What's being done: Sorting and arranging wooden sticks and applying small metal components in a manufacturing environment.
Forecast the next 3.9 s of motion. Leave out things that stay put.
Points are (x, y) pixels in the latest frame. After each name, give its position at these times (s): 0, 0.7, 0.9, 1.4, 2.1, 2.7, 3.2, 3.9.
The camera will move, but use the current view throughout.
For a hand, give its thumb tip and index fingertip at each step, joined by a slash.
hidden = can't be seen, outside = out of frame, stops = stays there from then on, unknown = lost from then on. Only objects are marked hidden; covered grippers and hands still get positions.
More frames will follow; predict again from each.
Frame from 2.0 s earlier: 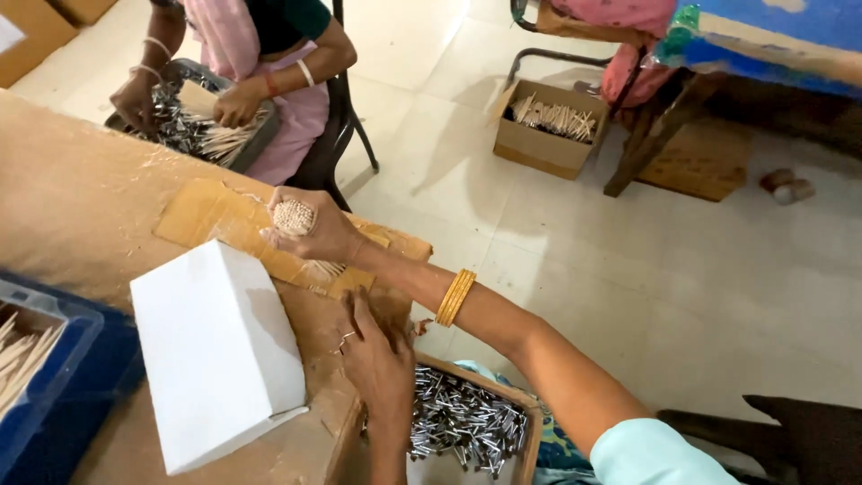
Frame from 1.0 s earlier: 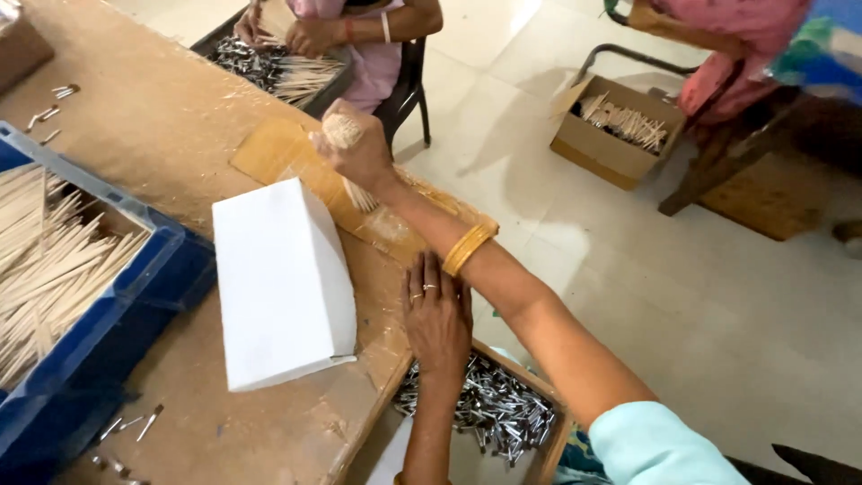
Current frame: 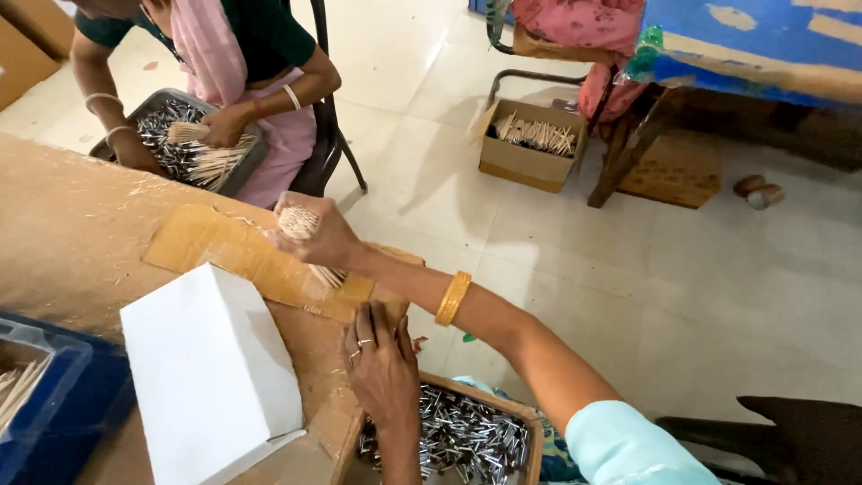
white cardboard box: (210, 376) (210, 376) (210, 376) (210, 376) (189, 367) (198, 369) (191, 386) (191, 386)
left hand: (402, 320)/(373, 304) (395, 315)/(368, 303) (393, 315)/(366, 302) (394, 317)/(373, 309) (237, 336)/(162, 314) (230, 325)/(148, 329) (388, 330)/(341, 306) (395, 325)/(354, 309)
right hand: (264, 237)/(279, 226) (273, 243)/(287, 231) (270, 243)/(285, 232) (275, 237)/(289, 226) (263, 242)/(277, 229) (264, 241)/(281, 229) (270, 243)/(284, 235) (259, 202)/(277, 197)

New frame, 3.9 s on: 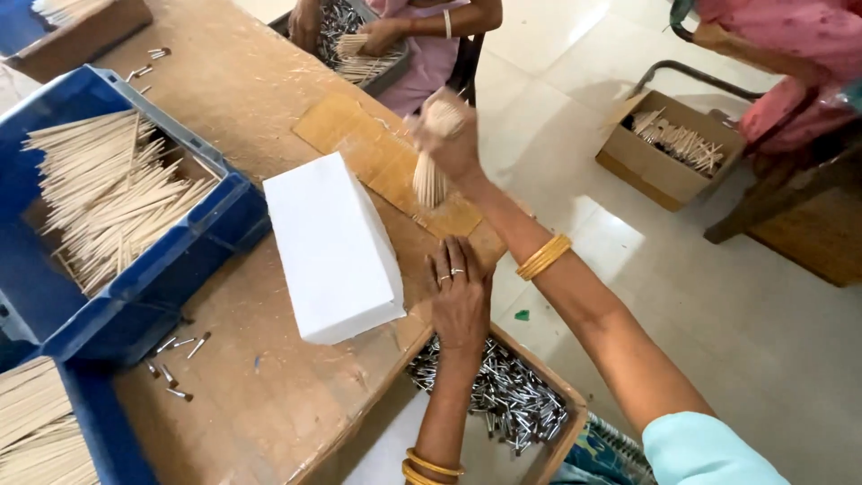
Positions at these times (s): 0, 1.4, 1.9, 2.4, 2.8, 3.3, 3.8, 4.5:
bundle of wooden sticks: (435, 152) (535, 318) (527, 330) (476, 368) (464, 388) outside (385, 479) (429, 446)
right hand: (412, 111)/(429, 111) (565, 258)/(570, 274) (550, 276)/(556, 289) (488, 306)/(498, 321) (479, 324)/(485, 327) outside outside/(388, 437) (422, 465)/(408, 434)

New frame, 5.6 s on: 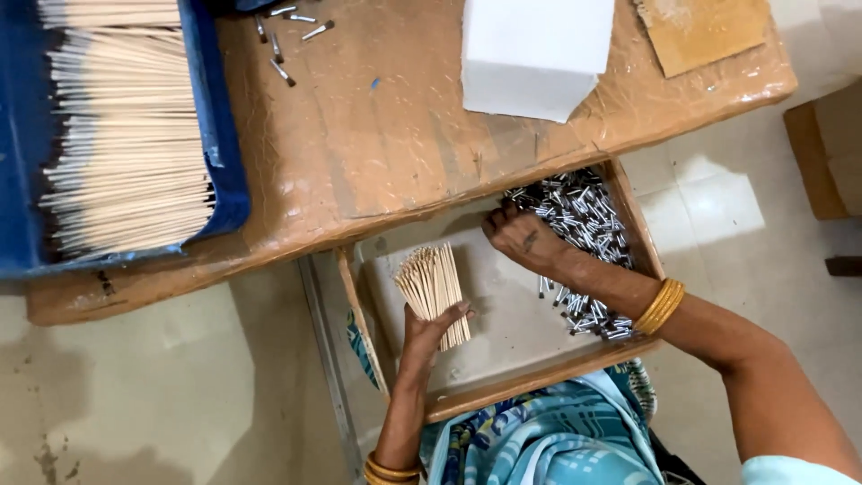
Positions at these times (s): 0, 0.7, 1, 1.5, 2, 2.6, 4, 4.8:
bundle of wooden sticks: (435, 294) (412, 305) (427, 318) (433, 320) (412, 323) (435, 319) (426, 335) (449, 326)
single wooden stick: hidden (450, 281) (470, 298) (476, 304) (434, 318) (382, 334) stops
metal ferrule with bristles: hidden (488, 228) (486, 257) (491, 275) (433, 285) (368, 296) stops
metal ferrule with bristles: hidden hidden hidden hidden hidden (502, 249) (454, 275) (454, 275)
left hand: (461, 304)/(450, 285) (444, 313)/(440, 302) (457, 328)/(456, 316) (463, 334)/(459, 322) (438, 332)/(419, 314) (460, 330)/(450, 314) (450, 344)/(436, 329) (474, 335)/(465, 323)
right hand: (505, 232)/(499, 220) (490, 232)/(486, 224) (495, 242)/(490, 247) (498, 265)/(496, 269) (514, 246)/(511, 233) (505, 252)/(503, 251) (512, 235)/(510, 226) (497, 273)/(495, 279)

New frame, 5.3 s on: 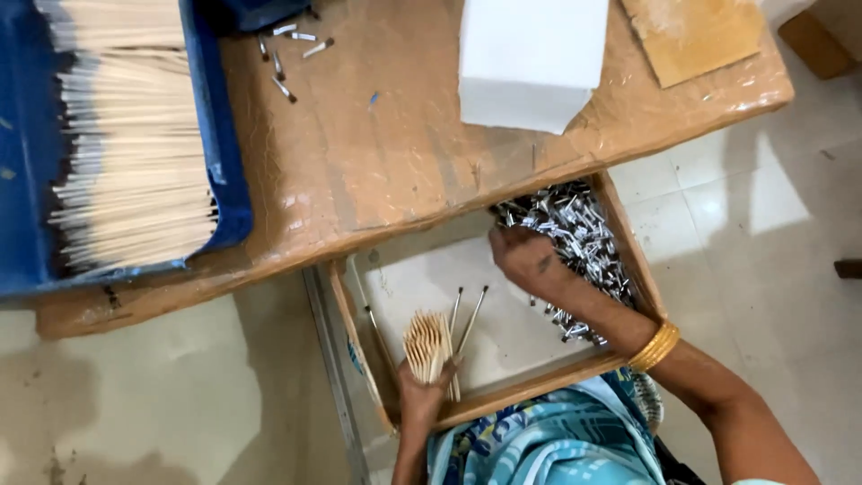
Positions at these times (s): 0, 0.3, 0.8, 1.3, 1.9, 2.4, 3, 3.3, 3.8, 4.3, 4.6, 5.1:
bundle of wooden sticks: (428, 348) (431, 332) (466, 345) (429, 340) (443, 337) (478, 346) (428, 337) (429, 333) (437, 335) (460, 360) (431, 348) (432, 334)
single wooden stick: hidden (467, 330) (488, 313) hidden hidden hidden hidden hidden hidden hidden hidden hidden
single wooden stick: hidden hidden hidden hidden (480, 335) (494, 317) hidden hidden hidden hidden hidden hidden
metal ferrule with bristles: hidden (490, 277) (495, 298) hidden hidden hidden hidden hidden hidden hidden hidden hidden
metal ferrule with bristles: hidden hidden hidden hidden hidden hidden (497, 244) (489, 277) (493, 294) (486, 281) (486, 281) hidden
left hand: (457, 361)/(446, 355) (464, 339)/(453, 325) (478, 347)/(472, 330) (459, 353)/(450, 345) (475, 345)/(472, 337) (486, 350)/(474, 334) (455, 354)/(447, 345) (461, 341)/(457, 330) (472, 343)/(466, 335) (471, 365)/(457, 340) (454, 361)/(445, 348) (463, 339)/(461, 332)
right hand: (511, 252)/(505, 243) (493, 263)/(492, 266) (498, 286)/(497, 292) (504, 275)/(504, 267) (506, 280)/(503, 283) (496, 294)/(497, 300) (498, 245)/(502, 236) (498, 264)/(494, 268) (500, 278)/(499, 284) (509, 262)/(499, 253) (521, 236)/(506, 224) (496, 268)/(492, 273)

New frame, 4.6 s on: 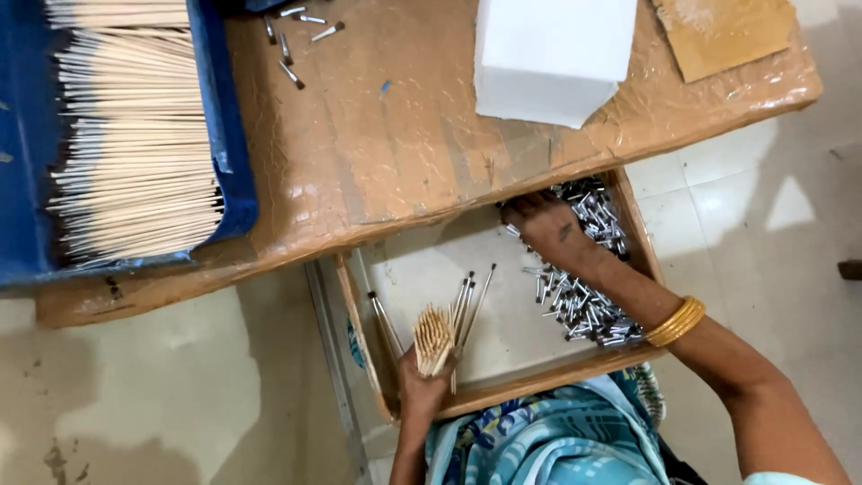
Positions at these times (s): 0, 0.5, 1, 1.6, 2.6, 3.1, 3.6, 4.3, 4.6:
bundle of wooden sticks: (434, 341) (436, 328) (467, 346) (426, 333) (449, 348) (426, 329) (440, 331) (426, 333) (433, 333)
single wooden stick: hidden hidden hidden hidden hidden (463, 314) (483, 315) stops
metal ferrule with bristles: hidden hidden hidden hidden hidden (488, 249) (495, 291) stops
left hand: (457, 355)/(448, 342) (467, 334)/(465, 326) (477, 351)/(468, 336) (458, 342)/(452, 327) (462, 360)/(451, 337) (457, 337)/(452, 323) (471, 337)/(463, 328) (459, 348)/(449, 335) (466, 336)/(459, 325)
right hand: (527, 228)/(512, 216) (502, 262)/(498, 267) (497, 275)/(493, 273) (485, 263)/(482, 266) (506, 232)/(496, 214) (495, 251)/(492, 250) (496, 283)/(496, 287) (496, 231)/(488, 219) (497, 268)/(492, 270)

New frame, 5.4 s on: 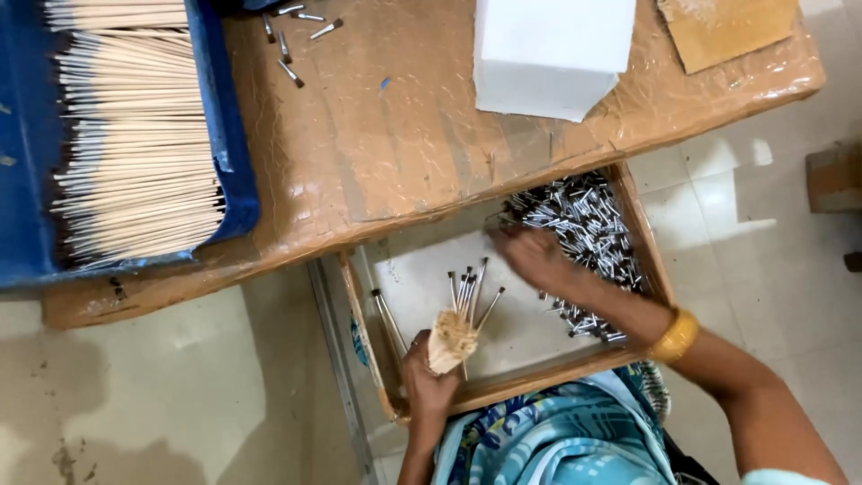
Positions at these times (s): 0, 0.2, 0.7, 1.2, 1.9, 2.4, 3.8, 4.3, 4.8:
bundle of wooden sticks: (451, 342) (431, 344) (444, 334) (444, 332) (468, 336) (431, 330) (435, 332) (450, 329) (443, 338)
single wooden stick: hidden hidden hidden hidden hidden (466, 330) (466, 305) stops
metal ferrule with bristles: hidden hidden hidden hidden hidden (494, 272) (470, 283) stops
metal ferrule with bristles: hidden hidden hidden hidden hidden hidden (488, 285) (504, 298) (489, 285)
left hand: (462, 352)/(454, 335) (463, 355)/(455, 347) (474, 344)/(466, 330) (474, 341)/(473, 332) (463, 356)/(455, 326) (464, 336)/(459, 327) (466, 338)/(463, 327) (481, 340)/(480, 328) (466, 350)/(456, 336)
right hand: (505, 250)/(496, 237) (501, 227)/(485, 212) (493, 272)/(488, 278) (502, 282)/(501, 287) (526, 241)/(516, 226) (503, 262)/(499, 264) (498, 271)/(494, 276) (508, 283)/(508, 288) (511, 245)/(506, 230)

